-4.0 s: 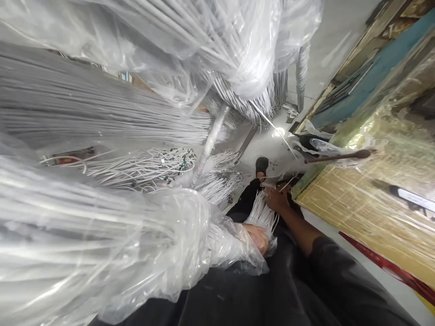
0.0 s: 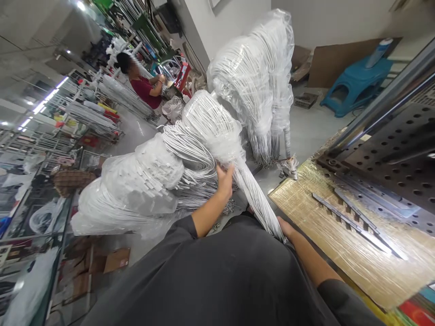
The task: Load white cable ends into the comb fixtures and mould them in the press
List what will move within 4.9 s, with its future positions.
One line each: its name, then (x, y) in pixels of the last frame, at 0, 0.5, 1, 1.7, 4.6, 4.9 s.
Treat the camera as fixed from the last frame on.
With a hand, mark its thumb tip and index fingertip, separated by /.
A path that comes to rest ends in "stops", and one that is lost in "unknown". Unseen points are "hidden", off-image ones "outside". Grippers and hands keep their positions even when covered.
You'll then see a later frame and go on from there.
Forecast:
large bundle of white cables: (254, 195) (259, 200) (266, 201) (249, 205) (287, 209) (317, 231)
left hand: (234, 166)/(225, 161) (257, 181)/(252, 180) (272, 181)/(264, 180) (258, 202)/(259, 200) (299, 203)/(312, 209) (310, 206)/(311, 206)

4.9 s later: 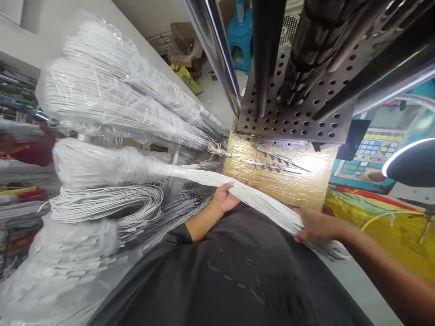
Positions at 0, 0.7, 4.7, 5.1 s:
large bundle of white cables: (250, 197) (256, 177) (256, 163) (256, 163)
left hand: (232, 184)/(237, 180) (233, 171)/(234, 172) unknown
right hand: (298, 235)/(291, 223) (297, 196)/(296, 179) unknown

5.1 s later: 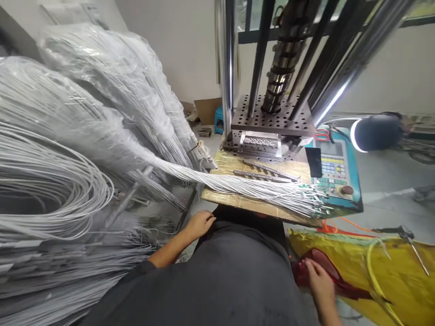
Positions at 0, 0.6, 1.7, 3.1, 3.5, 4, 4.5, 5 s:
large bundle of white cables: (245, 187) (257, 189) (249, 187) stops
small bunch of white cables: hidden hidden hidden hidden (268, 175) (265, 177) (261, 154) (249, 143)
left hand: (217, 217)/(217, 221) (268, 202)/(275, 190) (219, 181)/(218, 180) (255, 182)/(251, 183) (258, 174)/(253, 177) (254, 173)/(251, 176) (250, 155)/(245, 157) (229, 141)/(224, 143)

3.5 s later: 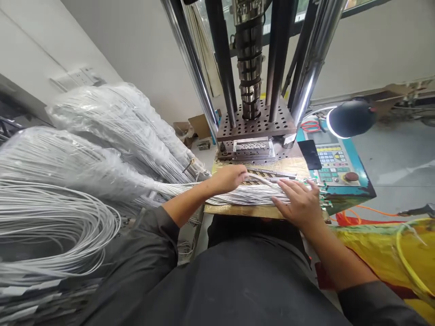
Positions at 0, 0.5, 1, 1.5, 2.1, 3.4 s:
small bunch of white cables: (258, 179) (256, 182) (243, 162) (227, 155) (230, 194) (247, 233)
left hand: (249, 180)/(245, 184) (244, 180)/(242, 183) (233, 165)/(230, 167) (207, 158)/(205, 160) (206, 199)/(204, 202) (278, 245)/(285, 228)
right hand: (274, 196)/(278, 183) (274, 191)/(280, 183) (279, 195)/(285, 180) (273, 210)/(270, 204) (259, 193)/(257, 181) (264, 236)/(260, 240)

